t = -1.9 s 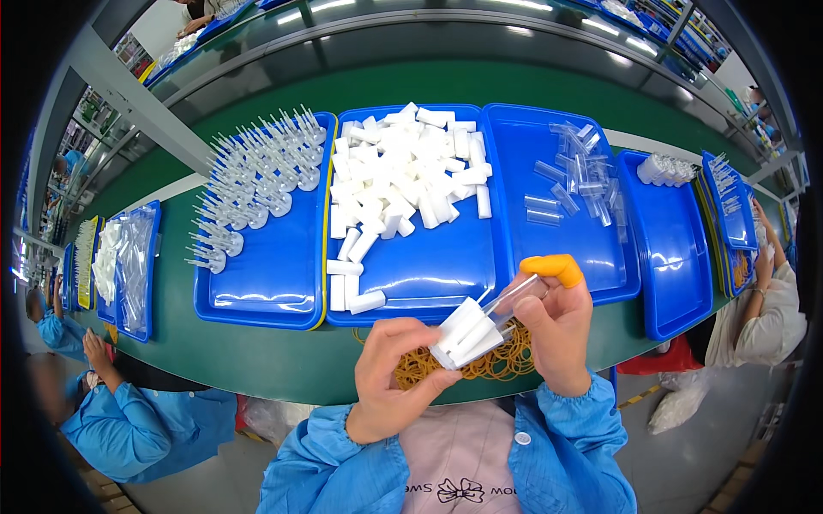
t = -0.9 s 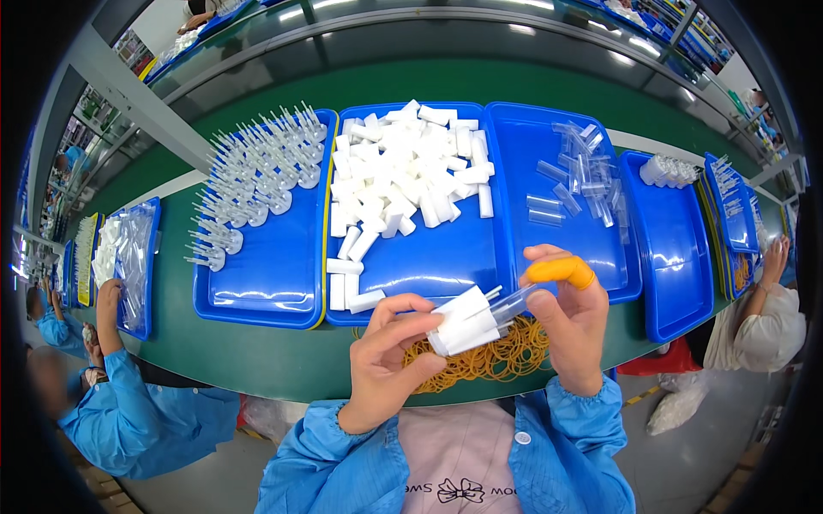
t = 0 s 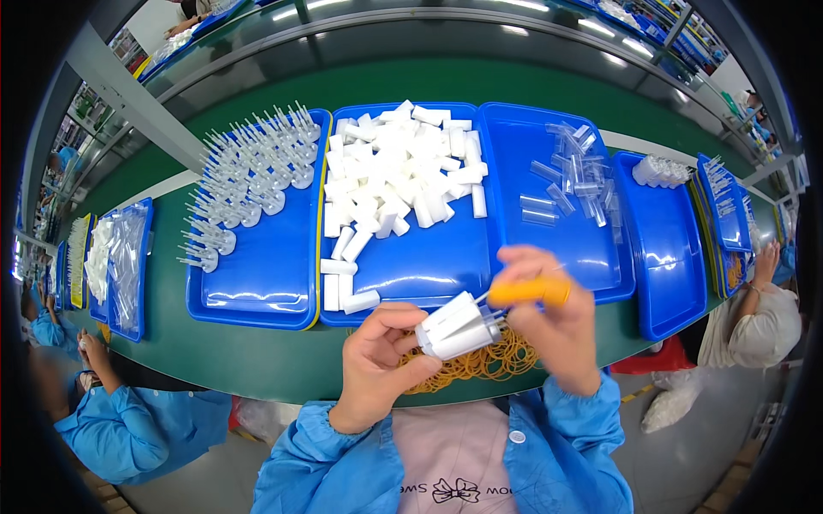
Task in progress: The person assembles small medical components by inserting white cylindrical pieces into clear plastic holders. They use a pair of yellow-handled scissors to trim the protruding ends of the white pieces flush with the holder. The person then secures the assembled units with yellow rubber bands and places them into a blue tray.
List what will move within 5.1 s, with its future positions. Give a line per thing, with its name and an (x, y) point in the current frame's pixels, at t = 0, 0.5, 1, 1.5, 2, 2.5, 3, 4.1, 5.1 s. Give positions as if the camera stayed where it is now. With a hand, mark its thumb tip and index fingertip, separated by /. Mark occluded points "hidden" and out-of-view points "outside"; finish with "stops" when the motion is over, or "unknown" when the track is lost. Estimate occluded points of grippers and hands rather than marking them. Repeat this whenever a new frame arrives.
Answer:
clear pronged holder with white pieces: (457, 328) (439, 318) (463, 333) (473, 349) (464, 312) (466, 317) (467, 334) (441, 321) (461, 346)
clear plastic sleeve: (539, 216) (540, 217) (517, 287) (523, 309) (516, 301) (520, 313) (492, 344) hidden hidden
clear plastic sleeve: (538, 202) (538, 202) (538, 202) (538, 202) (538, 202) (538, 202) (538, 202) (542, 193) (523, 324)
left hand: (437, 365)/(424, 317) (425, 353)/(410, 309) (449, 370)/(431, 332) (463, 391)/(461, 335) (447, 348)/(437, 306) (446, 347)/(436, 297) (447, 368)/(435, 323) (416, 355)/(405, 308) (442, 384)/(433, 330)
right hand: (504, 313)/(499, 292) (539, 235)/(541, 215) (527, 296)/(533, 247) (526, 328)/(541, 272) (538, 305)/(539, 278) (542, 312)/(548, 290) (507, 353)/(519, 330) (558, 209)/(554, 192) (525, 326)/(537, 289)

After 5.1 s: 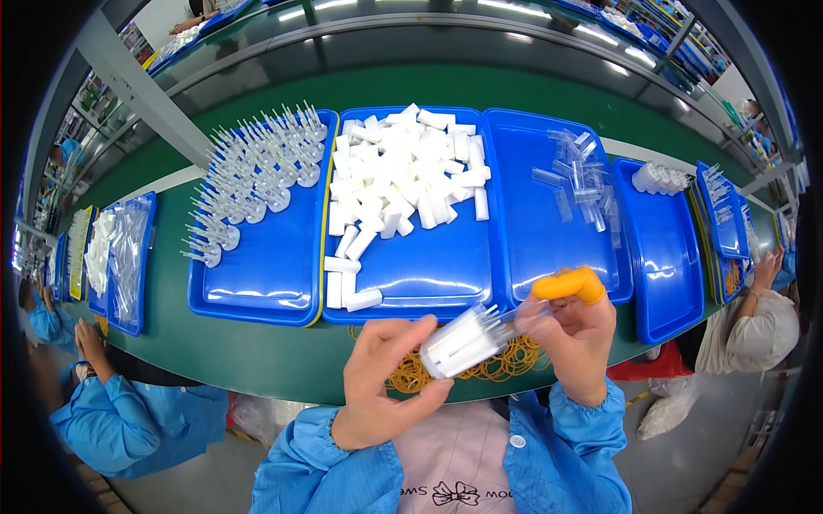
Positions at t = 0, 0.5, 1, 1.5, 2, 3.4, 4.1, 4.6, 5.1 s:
clear pronged holder with white pieces: (460, 343) (471, 356) (483, 394) (470, 380) (301, 338) (344, 381) (425, 367) (382, 333) (386, 338)
clear plastic sleeve: (521, 315) (510, 333) (491, 356) hidden hidden hidden hidden hidden hidden
yellow rubber band: hidden hidden hidden hidden hidden (420, 396) (424, 367) (383, 329) (394, 337)
left hand: (441, 382)/(433, 327) (446, 398)/(462, 350) (472, 378)/(511, 359) (450, 364)/(504, 353) (301, 336)/(334, 274) (360, 416)/(372, 364) (432, 372)/(411, 303) (365, 321)/(382, 277) (390, 344)/(383, 281)
right hand: (523, 324)/(535, 288) (516, 344)/(529, 306) (498, 376)/(494, 319) (467, 420)/(464, 340) (442, 354)/(441, 327) (458, 405)/(456, 387) (429, 395)/(421, 354) (601, 331)/(606, 319) (597, 351)/(600, 344)

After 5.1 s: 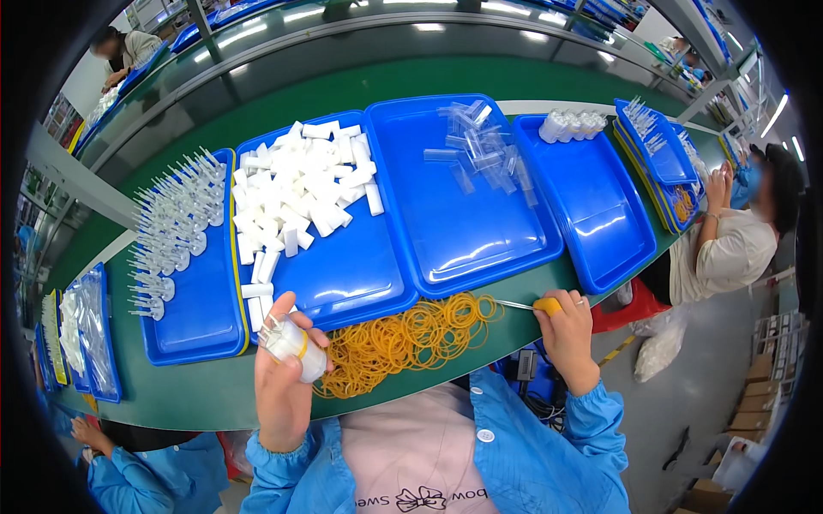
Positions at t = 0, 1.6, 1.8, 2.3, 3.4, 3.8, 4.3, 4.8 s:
clear pronged holder with white pieces: (294, 348) (380, 363) (383, 362) hidden (376, 355) (373, 357) (371, 357) (375, 373)
yellow rubber band: (302, 346) (376, 372) (378, 373) hidden (371, 364) (369, 366) (363, 370) (371, 383)
metal tweezers: (517, 305) (457, 296) (457, 290) (453, 312) (455, 290) (434, 285) (448, 278) (442, 298)
left hand: (290, 352)/(287, 296) (403, 389)/(389, 327) (407, 388)/(389, 325) unknown
right hand: (542, 315)/(543, 307) (452, 294)/(428, 305) (451, 292)/(428, 303) (416, 326)/(411, 323) (443, 294)/(430, 301) (422, 291)/(408, 304) (445, 278)/(425, 285) (421, 310)/(406, 319)

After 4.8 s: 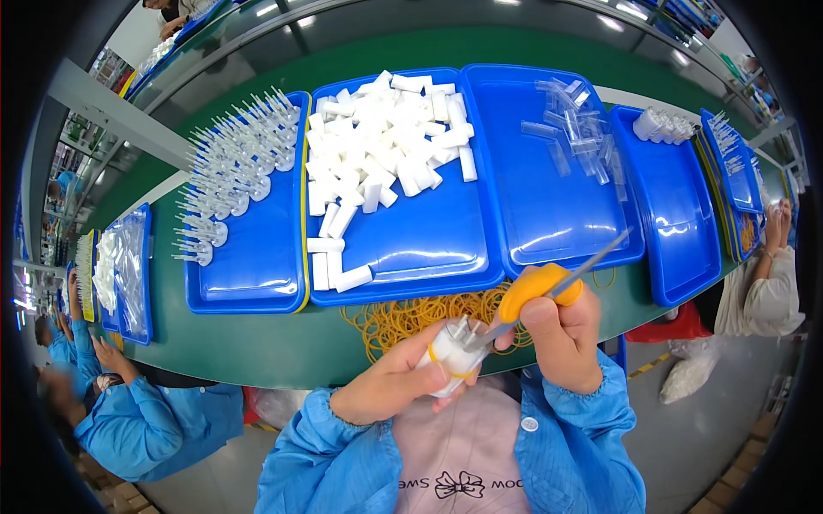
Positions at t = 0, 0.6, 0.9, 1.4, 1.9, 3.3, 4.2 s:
clear pronged holder with white pieces: (453, 356) (456, 351) (456, 348) (435, 348) (442, 356) (434, 355) (438, 327)
yellow rubber band: (446, 366) (451, 361) (450, 360) (432, 360) (437, 374) (433, 372) (441, 336)
metal tweezers: (553, 289) (554, 265) (538, 275) (561, 271) (517, 282) (580, 275) hidden
left hand: (448, 372)/(484, 333) (446, 354)/(474, 313) (446, 351)/(473, 312) (414, 327)/(464, 315) (426, 356)/(473, 325) (414, 353)/(466, 316) (420, 333)/(454, 292)
right hand: (531, 300)/(506, 305) (554, 262)/(526, 276) (525, 279)/(506, 291) (559, 271)/(527, 276) (500, 292)/(481, 306) (595, 266)/(562, 269) (575, 334)/(597, 284)

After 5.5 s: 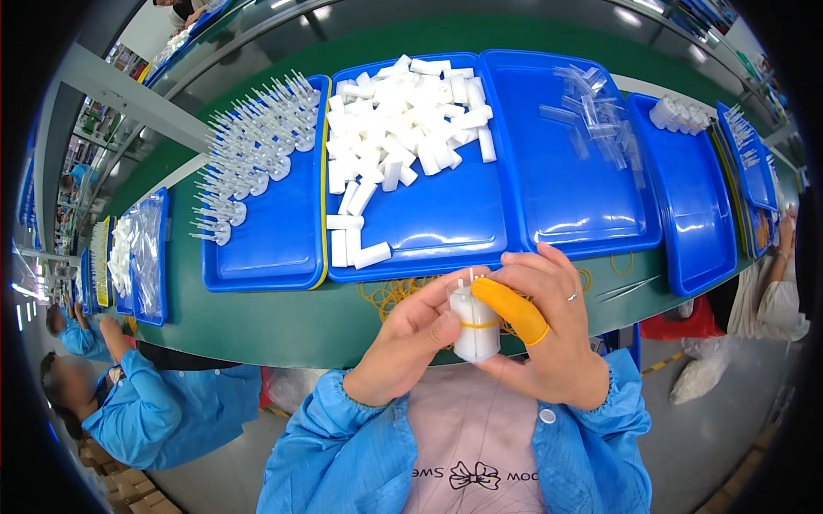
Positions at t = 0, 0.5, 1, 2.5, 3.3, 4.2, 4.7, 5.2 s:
clear pronged holder with white pieces: (475, 323) (482, 311) (480, 307) (635, 180) hidden hidden hidden hidden
clear pronged holder: (216, 233) (216, 233) (216, 233) (216, 233) (216, 233) (203, 234) (280, 250) (383, 309)
white cylindrical piece: hidden hidden hidden hidden hidden hidden (396, 199) (598, 270)
left hand: (459, 317)/(475, 268) (469, 305)/(485, 267) (459, 293)/(487, 268) (434, 319)/(446, 268) (234, 268)/(235, 260) (204, 244)/(197, 233) (284, 269)/(269, 258) (373, 323)/(352, 313)
right hand: (483, 347)/(481, 295) (487, 350)/(489, 284) (488, 340)/(492, 280) (639, 201)/(658, 148) (595, 122)/(582, 63) (464, 193)/(436, 187) (413, 205)/(415, 193) (607, 267)/(588, 248)

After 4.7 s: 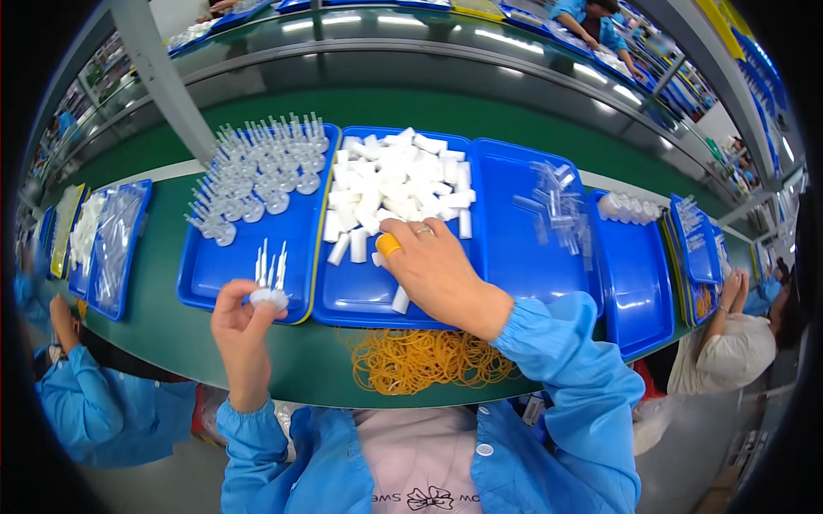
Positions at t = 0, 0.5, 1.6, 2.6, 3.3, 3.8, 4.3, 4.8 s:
clear pronged holder: (269, 283) (366, 351) (454, 389) (401, 324) (425, 351) (436, 355) (413, 339) (382, 320)
white cylindrical piece: (381, 258) (548, 331) (502, 353) (409, 310) (438, 353) (448, 361) (426, 341) (393, 322)
white cylindrical piece: (350, 304) (350, 304) (350, 304) (454, 305) (501, 288) (451, 346) (420, 334) (389, 316)
left hand: (270, 301)/(258, 288) (358, 362)/(341, 351) (435, 401)/(450, 385) (390, 337)/(384, 324) (412, 371)/(416, 364) (418, 375)/(433, 361) (395, 356)/(399, 336) (366, 335)/(374, 320)
right hand: (395, 266)/(398, 256) (555, 329)/(541, 314) (517, 338)/(510, 335) (462, 312)/(463, 293) (514, 281)/(504, 267) (462, 332)/(460, 318) (454, 324)/(445, 299) (442, 300)/(429, 287)

